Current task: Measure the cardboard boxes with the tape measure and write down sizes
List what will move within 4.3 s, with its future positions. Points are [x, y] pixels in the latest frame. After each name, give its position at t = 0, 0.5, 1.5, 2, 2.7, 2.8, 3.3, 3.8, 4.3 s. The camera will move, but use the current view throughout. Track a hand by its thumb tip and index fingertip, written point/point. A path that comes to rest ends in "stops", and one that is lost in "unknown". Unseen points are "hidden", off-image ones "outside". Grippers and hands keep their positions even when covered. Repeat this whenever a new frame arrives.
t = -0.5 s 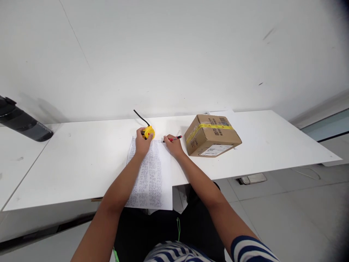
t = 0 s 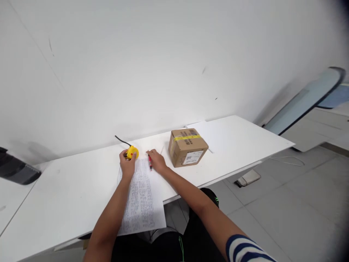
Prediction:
yellow tape measure: [133, 153] [188, 166] [221, 133] [200, 153] [212, 160] [220, 169] [219, 211] [215, 217] [187, 173]
red and black pen: [150, 162] [142, 164] stops
cardboard box with yellow tape: [188, 147] [188, 147] [188, 147] [188, 147] [188, 147] [188, 147] [181, 144] [163, 150] [183, 148]
left hand: [135, 152]/[127, 150] [195, 170]/[174, 160] [184, 137]/[174, 139] [187, 126]/[180, 126] [196, 132]/[190, 131] [204, 145]/[198, 145] [178, 154]/[178, 140] [158, 170]/[151, 160] [180, 177]/[170, 185]
right hand: [150, 157]/[146, 153] [181, 173]/[186, 164] [220, 136]/[222, 128] [201, 153]/[205, 144] [206, 161]/[214, 150] [213, 170]/[223, 160] [222, 210]/[220, 203] [215, 216]/[217, 208] [189, 181]/[185, 164]

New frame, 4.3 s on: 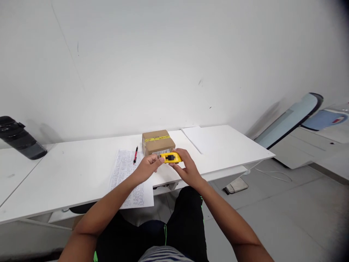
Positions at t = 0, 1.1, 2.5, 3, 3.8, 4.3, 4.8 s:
yellow tape measure: [171, 157] [193, 131] [121, 147] stops
red and black pen: [135, 155] [135, 155] [137, 157] [132, 152] [141, 147] [151, 150] [151, 150]
left hand: [165, 159]/[156, 166] [167, 135]/[166, 145] [117, 145]/[118, 149] [118, 145]/[117, 148] [119, 145]/[116, 148] stops
right hand: [171, 163]/[170, 150] [196, 135]/[192, 125] [141, 150]/[136, 148] [140, 149]/[141, 149] [145, 149]/[146, 151] [143, 150]/[144, 152] [143, 151]/[144, 153]

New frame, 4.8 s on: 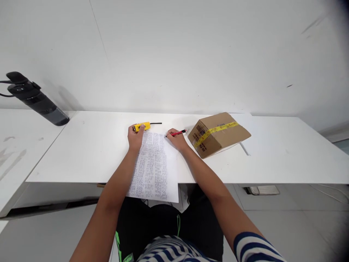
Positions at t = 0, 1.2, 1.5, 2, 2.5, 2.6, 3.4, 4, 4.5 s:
yellow tape measure: [142, 127] [144, 128] [143, 128] [144, 129] [149, 129] [149, 129] [147, 130] [145, 132] [143, 133]
red and black pen: [176, 133] [177, 134] [177, 133] [178, 134] [179, 134] [179, 134] [167, 136] [169, 136] [167, 130]
left hand: [142, 124]/[138, 125] [145, 126]/[137, 125] [145, 126]/[133, 123] [147, 127]/[141, 125] [155, 134]/[147, 124] [155, 134]/[147, 124] [153, 134]/[146, 128] [149, 131]/[143, 132] [144, 129]/[140, 132]
right hand: [167, 135]/[168, 137] [170, 136]/[170, 137] [170, 136]/[170, 137] [170, 136]/[171, 138] [171, 136]/[171, 138] [171, 135]/[171, 137] [171, 133]/[168, 127] [171, 133]/[169, 128] [172, 133]/[170, 131]

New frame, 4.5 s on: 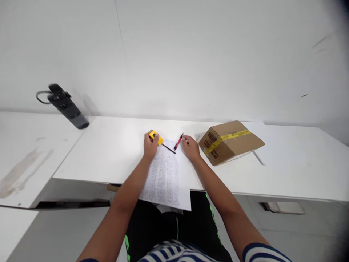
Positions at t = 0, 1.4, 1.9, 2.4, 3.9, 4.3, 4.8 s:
yellow tape measure: [156, 138] [164, 124] [159, 140] [157, 140] [257, 166] [278, 135] [279, 149]
cardboard box with yellow tape: [230, 143] [243, 121] [228, 141] [219, 143] [240, 151] stops
left hand: [158, 134]/[154, 137] [162, 124]/[157, 126] [158, 134]/[155, 137] [158, 134]/[154, 137] [236, 156]/[213, 163] [196, 130]/[182, 139] [201, 113]/[192, 124]
right hand: [184, 139]/[181, 137] [282, 138]/[254, 127] [268, 145]/[240, 137] [255, 148]/[228, 146] [265, 181]/[254, 159] [277, 134]/[267, 126] [285, 155]/[281, 148]

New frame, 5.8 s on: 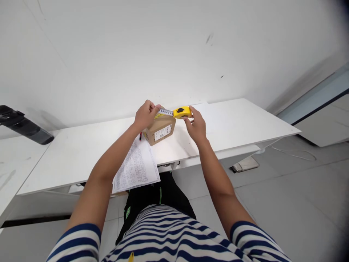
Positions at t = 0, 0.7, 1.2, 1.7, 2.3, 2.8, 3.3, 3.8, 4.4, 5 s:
yellow tape measure: [182, 112] [180, 128] [182, 131] [187, 134] [184, 125] [184, 125] [143, 148] [124, 136] [128, 136] [121, 131]
red and black pen: [141, 135] [141, 135] [141, 135] [141, 135] [141, 135] [141, 135] [141, 135] [138, 129] [142, 133] [147, 131]
cardboard box with yellow tape: [159, 126] [158, 124] [160, 120] [162, 133] [161, 128] stops
left hand: [159, 105]/[153, 109] [163, 135]/[155, 118] [147, 114]/[148, 119] [159, 131]/[148, 125] [157, 118]/[149, 130] [153, 123]/[147, 130] [135, 133]/[148, 143] [115, 130]/[122, 134] [117, 130]/[125, 135] [108, 131]/[118, 132]
right hand: [184, 116]/[188, 105] [181, 133]/[185, 122] [182, 135]/[187, 127] [187, 136]/[191, 127] [187, 133]/[191, 115] [190, 128]/[186, 118] [144, 155]/[140, 144] [135, 133]/[137, 127] [137, 130]/[139, 129] [139, 130]/[142, 137]

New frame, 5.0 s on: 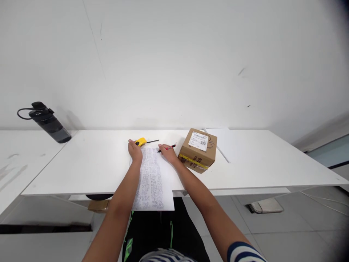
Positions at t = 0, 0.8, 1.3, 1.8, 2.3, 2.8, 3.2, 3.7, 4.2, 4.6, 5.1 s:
yellow tape measure: [141, 142] [145, 149] [145, 149] [145, 149] [145, 149] [145, 149] [145, 149] [145, 149] [138, 150] [154, 147] [205, 197]
red and black pen: [167, 148] [167, 150] [169, 150] [169, 149] [169, 149] [168, 150] [166, 143] [174, 140] stops
left hand: [128, 140]/[136, 143] [134, 139]/[140, 145] [133, 138]/[140, 145] [133, 139]/[140, 145] [133, 139]/[139, 145] [134, 139]/[139, 145] [132, 139]/[135, 145] [133, 137]/[134, 146] [149, 135]/[145, 140] [173, 126]/[163, 133] [144, 73]/[148, 86]
right hand: [158, 145]/[159, 152] [160, 147]/[164, 153] [161, 147]/[164, 153] [162, 147]/[166, 152] [162, 147]/[167, 152] [162, 147]/[165, 153] [166, 147]/[167, 139] [165, 144]/[163, 143] [165, 143]/[163, 142] [149, 160]/[165, 138] [195, 202]/[206, 183]

